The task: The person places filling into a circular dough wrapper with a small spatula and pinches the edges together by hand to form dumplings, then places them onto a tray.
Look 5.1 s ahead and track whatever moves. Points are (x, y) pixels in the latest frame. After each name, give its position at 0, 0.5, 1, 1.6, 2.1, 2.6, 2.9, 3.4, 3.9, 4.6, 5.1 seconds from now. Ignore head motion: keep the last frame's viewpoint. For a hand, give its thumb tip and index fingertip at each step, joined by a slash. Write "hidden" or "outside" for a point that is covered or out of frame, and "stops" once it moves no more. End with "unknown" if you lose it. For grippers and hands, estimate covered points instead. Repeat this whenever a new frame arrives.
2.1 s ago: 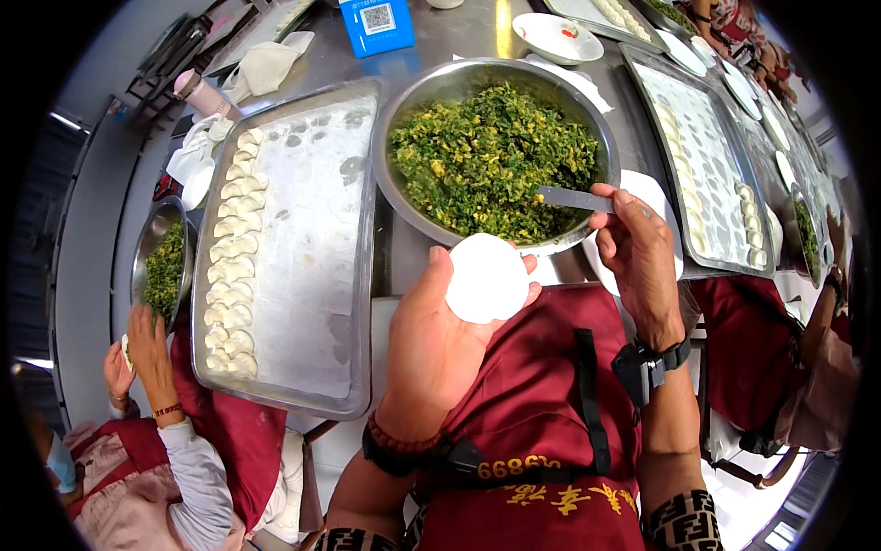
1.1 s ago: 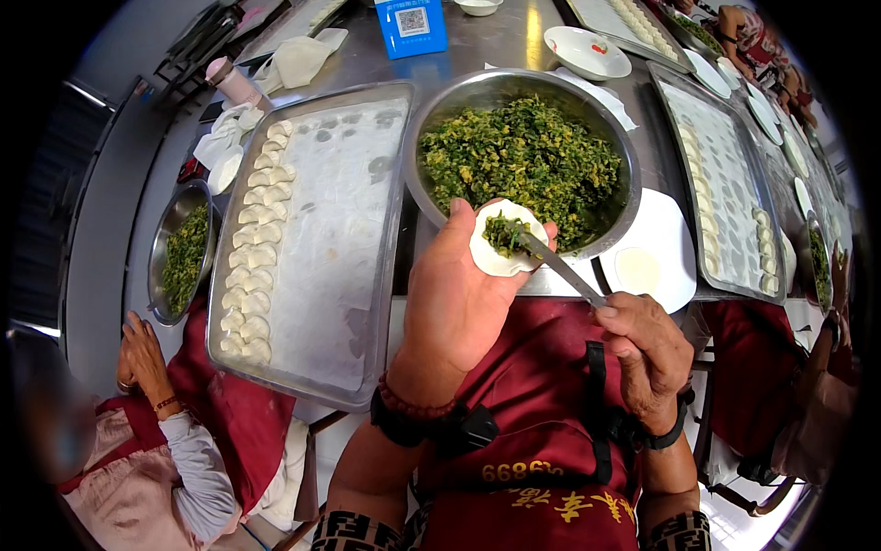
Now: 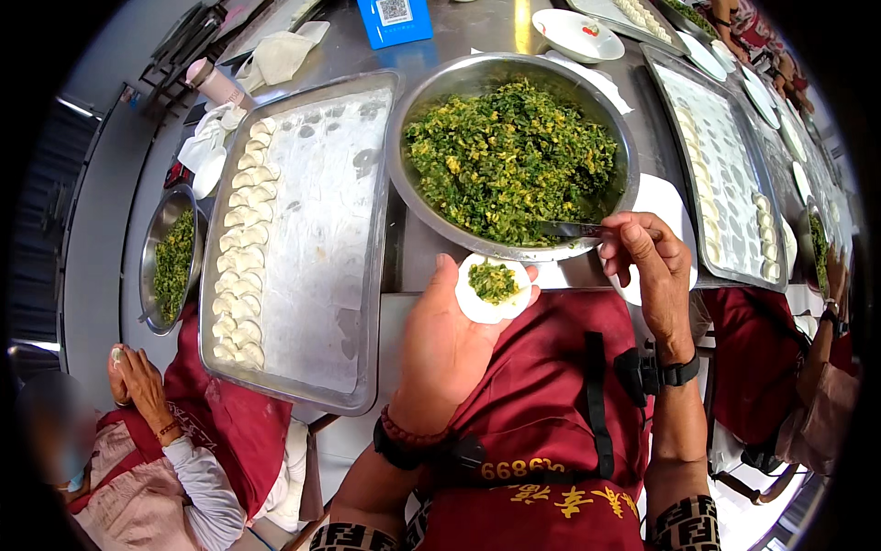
small metal spatula: (575, 230) (575, 238) (530, 311) (562, 283) (538, 315) (534, 325) (609, 242) (604, 227) stops
dough wrapper (dumpling): (493, 288) (497, 281) (494, 284) (504, 282) (498, 288) (498, 294) (502, 299) (535, 310) (556, 325) (562, 338) (567, 322)
left hand: (437, 257)/(496, 248) (441, 246)/(496, 228) (439, 248)/(493, 234) (451, 245)/(502, 229) (442, 253)/(499, 246) (440, 259)/(501, 261) (449, 262)/(509, 267) (481, 267)/(548, 274) (511, 285)/(566, 284) (586, 344)/(587, 302) (550, 331)/(566, 295)
right hand: (628, 222)/(607, 221) (636, 234)/(610, 231) (561, 375)/(567, 349) (620, 327)/(603, 307) (568, 383)/(574, 354) (573, 382)/(579, 357) (634, 272)/(637, 262) (611, 264)/(620, 239) (575, 356)/(580, 340) (584, 334)/(586, 322) (584, 337)/(589, 288)

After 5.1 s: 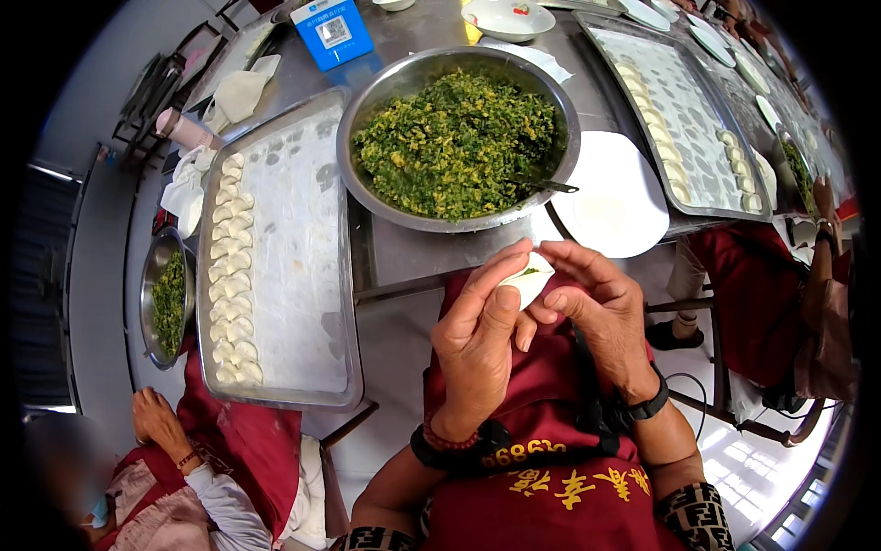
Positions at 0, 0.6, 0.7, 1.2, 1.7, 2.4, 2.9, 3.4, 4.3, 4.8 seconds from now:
dough wrapper (dumpling): (527, 281) (529, 290) (533, 290) (535, 297) (545, 300) (536, 327) (528, 322) (525, 325) (525, 317) (537, 305)
left hand: (506, 290)/(520, 254) (512, 301)/(526, 266) (513, 302)/(527, 267) (533, 305)/(533, 263) (535, 304)/(540, 261) (501, 291)/(556, 274) (485, 274)/(555, 291) (474, 263)/(555, 290) (487, 264)/(559, 289) (499, 282)/(544, 287)
right hand: (548, 293)/(546, 246) (556, 284)/(547, 268) (556, 287)/(549, 272) (550, 290)/(549, 273) (554, 301)/(551, 291) (556, 316)/(552, 308) (548, 327)/(543, 304) (548, 322)/(545, 310) (542, 320)/(539, 304) (539, 314)/(538, 299)

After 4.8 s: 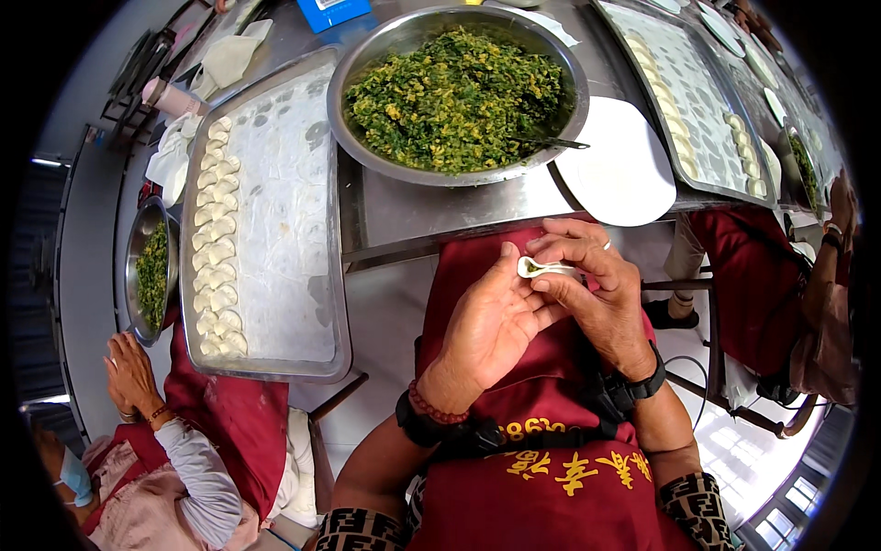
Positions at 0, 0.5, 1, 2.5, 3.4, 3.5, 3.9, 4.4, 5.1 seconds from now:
left hand: (500, 244)/(548, 252) (533, 253)/(562, 255) (495, 228)/(565, 251) (490, 235)/(566, 242) (520, 259)/(553, 249) (522, 260)/(554, 247) (521, 263)/(547, 246) (513, 260)/(545, 239) (507, 254)/(553, 227)
right hand: (542, 279)/(542, 263) (544, 284)/(549, 242) (548, 282)/(541, 265) (550, 283)/(542, 271) (554, 271)/(544, 253) (555, 276)/(545, 256) (554, 277)/(547, 244) (548, 305)/(540, 242) (554, 307)/(557, 232)

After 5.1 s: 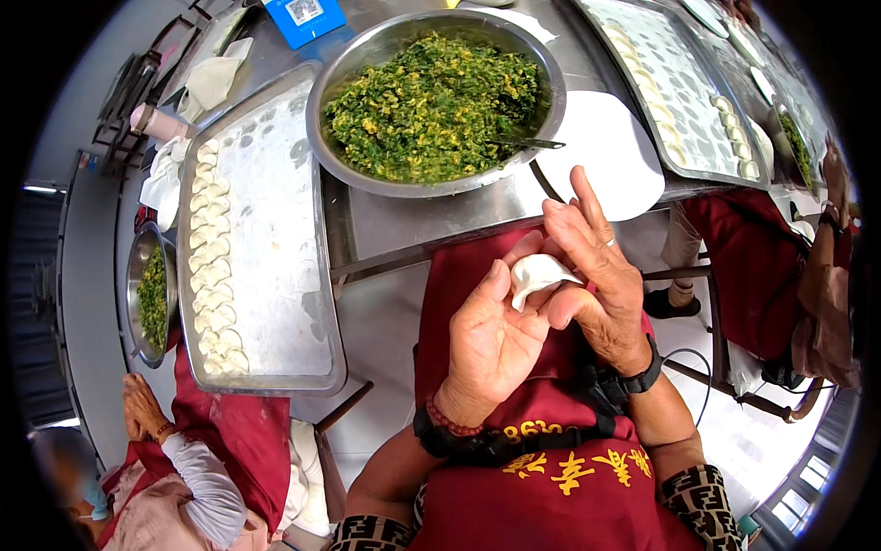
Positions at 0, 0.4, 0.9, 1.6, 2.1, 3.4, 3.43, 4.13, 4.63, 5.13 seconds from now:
dough wrapper (dumpling): (540, 277) (539, 270) (589, 239) (646, 201) (683, 57) (600, 21) stops
left hand: (489, 260)/(535, 229) (500, 255)/(551, 233) (512, 220)/(576, 230) (551, 169)/(606, 211) (500, 193)/(509, 200) (498, 232)/(506, 240) (498, 227)/(508, 237) (514, 206)/(522, 203) (520, 183)/(526, 182) (528, 213)/(536, 209)
right hand: (539, 311)/(537, 235) (540, 287)/(540, 264) (554, 298)/(553, 286) (627, 216)/(616, 210) (679, 46)/(670, 48) (592, 20)/(587, 18) (593, 19)/(588, 18) (580, 63)/(593, 35) (597, 172)/(600, 148) (594, 164)/(600, 154)

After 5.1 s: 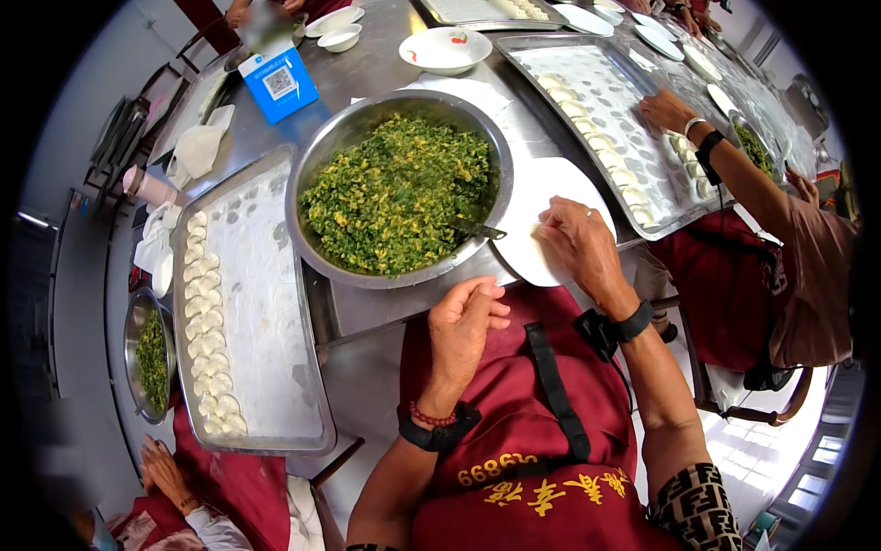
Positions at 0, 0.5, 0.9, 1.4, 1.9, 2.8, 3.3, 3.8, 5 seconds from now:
round dough wrapper: (551, 248) (513, 321) (493, 343) (501, 355) (500, 357) (493, 360) (491, 369) (495, 364) (477, 344)
left hand: (487, 285)/(495, 279) (511, 318)/(505, 294) (482, 330)/(486, 315) (493, 340)/(493, 318) (484, 338)/(487, 325) (481, 340)/(486, 330) (474, 337)/(486, 337) (475, 339)/(485, 336) (444, 326)/(479, 305)
right hand: (547, 230)/(552, 220) (532, 286)/(532, 282) (511, 330)/(504, 306) (518, 323)/(506, 318) (519, 322)/(506, 322) (519, 323)/(507, 327) (505, 339)/(502, 332) (510, 327)/(503, 326) (498, 312)/(497, 300)

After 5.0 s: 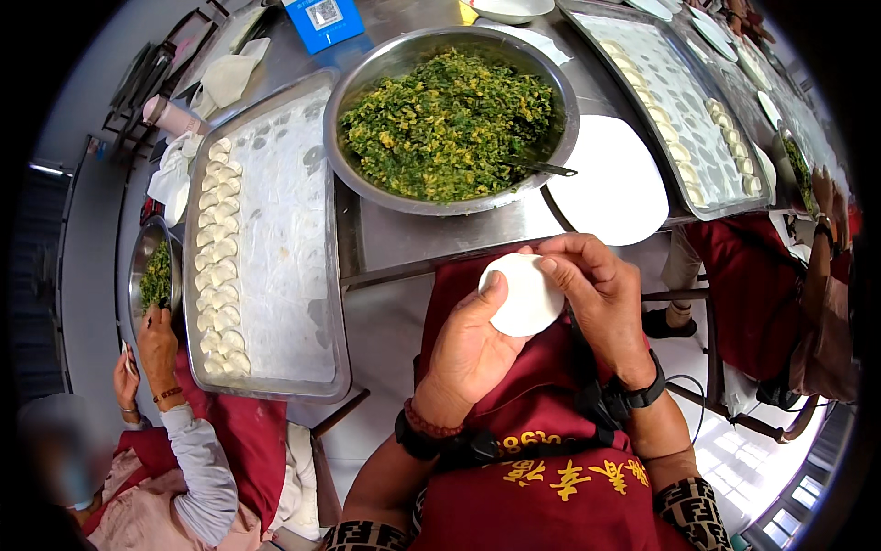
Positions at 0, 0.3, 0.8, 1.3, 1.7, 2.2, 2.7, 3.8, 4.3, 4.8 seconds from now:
small metal spatula: (548, 168) (548, 168) (548, 168) (541, 167) (527, 147) (533, 155) (531, 160) (531, 139) (463, 198) (463, 218)
round dough wrapper: (523, 293) (496, 298) (497, 310) (462, 293) (449, 287) (439, 284) (432, 266) (430, 218) (434, 204) (435, 214)
left hand: (490, 269)/(526, 253) (468, 269)/(508, 255) (457, 269)/(505, 255) (423, 272)/(467, 259) (404, 267)/(446, 252) (378, 264)/(432, 246) (370, 247)/(433, 225) (365, 194)/(432, 175) (361, 181)/(425, 156) (364, 193)/(427, 167)
right hand: (549, 262)/(548, 249) (505, 359)/(499, 277) (493, 359)/(490, 258) (544, 197)/(555, 159) (556, 154)/(554, 149) (568, 132)/(552, 147) (582, 137)/(556, 147) (600, 120)/(563, 128) (539, 267)/(534, 237) (541, 283)/(537, 254)

